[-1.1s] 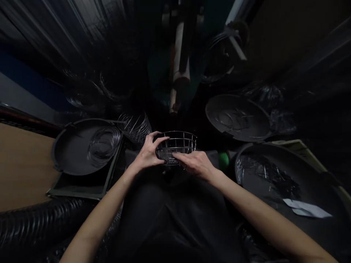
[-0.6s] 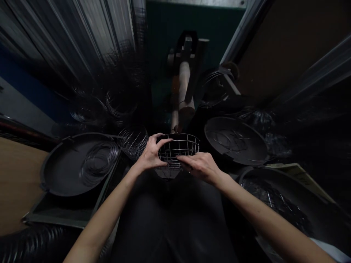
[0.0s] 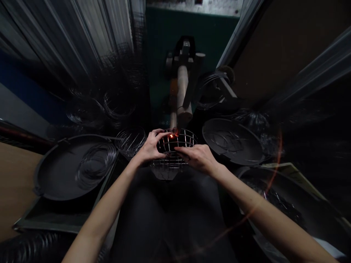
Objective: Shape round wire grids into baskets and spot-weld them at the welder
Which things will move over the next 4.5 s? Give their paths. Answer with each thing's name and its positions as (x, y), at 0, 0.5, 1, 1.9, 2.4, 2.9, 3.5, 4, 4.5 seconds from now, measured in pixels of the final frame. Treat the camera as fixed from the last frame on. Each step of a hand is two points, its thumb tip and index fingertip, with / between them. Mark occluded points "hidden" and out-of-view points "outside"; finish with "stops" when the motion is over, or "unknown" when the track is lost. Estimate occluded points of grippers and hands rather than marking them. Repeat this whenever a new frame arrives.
round wire grid basket: (175, 148) (173, 145) (172, 140) (169, 148) (172, 158) (176, 153) (173, 151) (171, 140) hidden
left hand: (168, 155)/(169, 133) (169, 147)/(167, 129) (169, 138)/(166, 120) (156, 156)/(144, 130) (167, 168)/(166, 150) (172, 161)/(171, 143) (172, 152)/(170, 135) (174, 139)/(169, 118) unknown
right hand: (178, 152)/(174, 148) (184, 143)/(184, 142) (186, 133)/(185, 132) (205, 192)/(201, 183) (174, 169)/(169, 159) (180, 160)/(174, 154) (183, 150)/(179, 145) (183, 135)/(183, 135) (268, 191)/(265, 187)

